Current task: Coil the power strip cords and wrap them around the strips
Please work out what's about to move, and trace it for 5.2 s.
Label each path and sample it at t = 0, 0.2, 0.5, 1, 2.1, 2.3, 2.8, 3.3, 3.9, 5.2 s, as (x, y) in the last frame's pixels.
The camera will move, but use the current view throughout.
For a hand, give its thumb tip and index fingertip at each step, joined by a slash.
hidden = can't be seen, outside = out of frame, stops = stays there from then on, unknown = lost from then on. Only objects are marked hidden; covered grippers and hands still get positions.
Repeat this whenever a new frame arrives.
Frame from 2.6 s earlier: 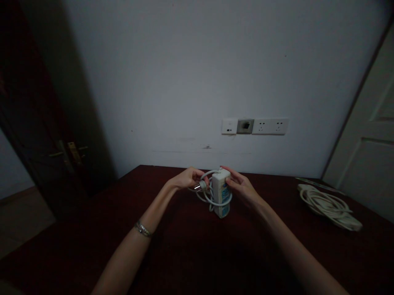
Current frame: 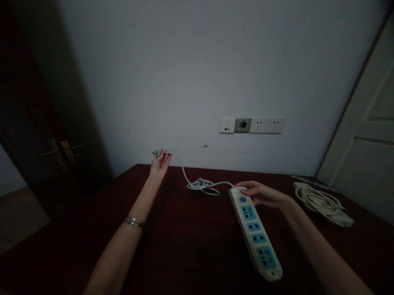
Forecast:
white power strip with blue sockets and cord: (253, 228) (252, 233) (248, 239) (249, 244) stops
left hand: (162, 153)/(162, 151) (164, 151)/(164, 148) (169, 150)/(170, 147) (177, 149)/(178, 147) (199, 176)/(195, 177) (201, 195)/(193, 198) (211, 198)/(214, 182) (208, 181)/(205, 165) (208, 180)/(205, 166) (217, 188)/(222, 178)
right hand: (242, 194)/(233, 191) (239, 199)/(232, 197) (236, 210)/(230, 208) (237, 218)/(234, 216) (226, 169)/(227, 165) (236, 163)/(238, 161) (243, 161)/(246, 160) (246, 159)/(244, 159) (221, 185)/(221, 193) (221, 188)/(221, 186)

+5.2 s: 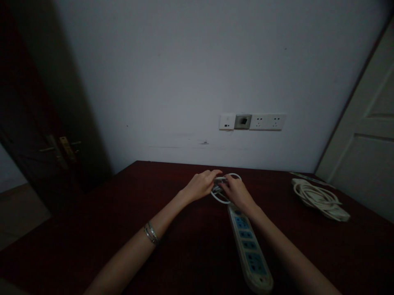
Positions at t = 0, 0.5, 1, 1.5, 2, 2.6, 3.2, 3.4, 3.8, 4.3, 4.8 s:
left hand: (217, 184)/(222, 174) (214, 174)/(218, 173) (212, 177)/(215, 181) (215, 186)/(217, 181) (211, 183)/(212, 177) (213, 186)/(215, 179) (192, 165)/(192, 162) (187, 162)/(187, 160) (171, 156)/(170, 156) (165, 149)/(164, 149) (217, 169)/(217, 161)
right hand: (221, 184)/(221, 182) (227, 179)/(229, 177) (229, 181)/(230, 180) (225, 185)/(227, 181) (230, 179)/(232, 189) (221, 193)/(216, 188) (220, 197)/(215, 193) (217, 195)/(214, 192) (219, 201)/(216, 201) (219, 190)/(215, 188) (210, 183)/(206, 173)

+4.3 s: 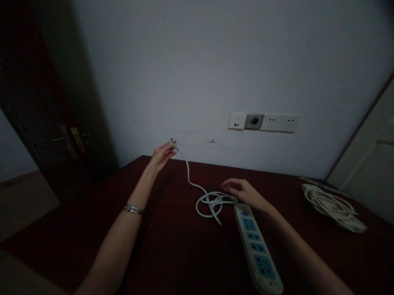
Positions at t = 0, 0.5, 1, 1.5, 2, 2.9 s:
left hand: (173, 145)/(172, 145) (228, 168)/(228, 160) (217, 178)/(216, 174) (215, 193)/(213, 194) (214, 180)/(216, 185) (207, 180)/(209, 182)
right hand: (227, 190)/(222, 188) (220, 182)/(216, 172) (253, 157)/(253, 160) (282, 154)/(283, 158) (292, 159)/(293, 158) (288, 150)/(287, 150)

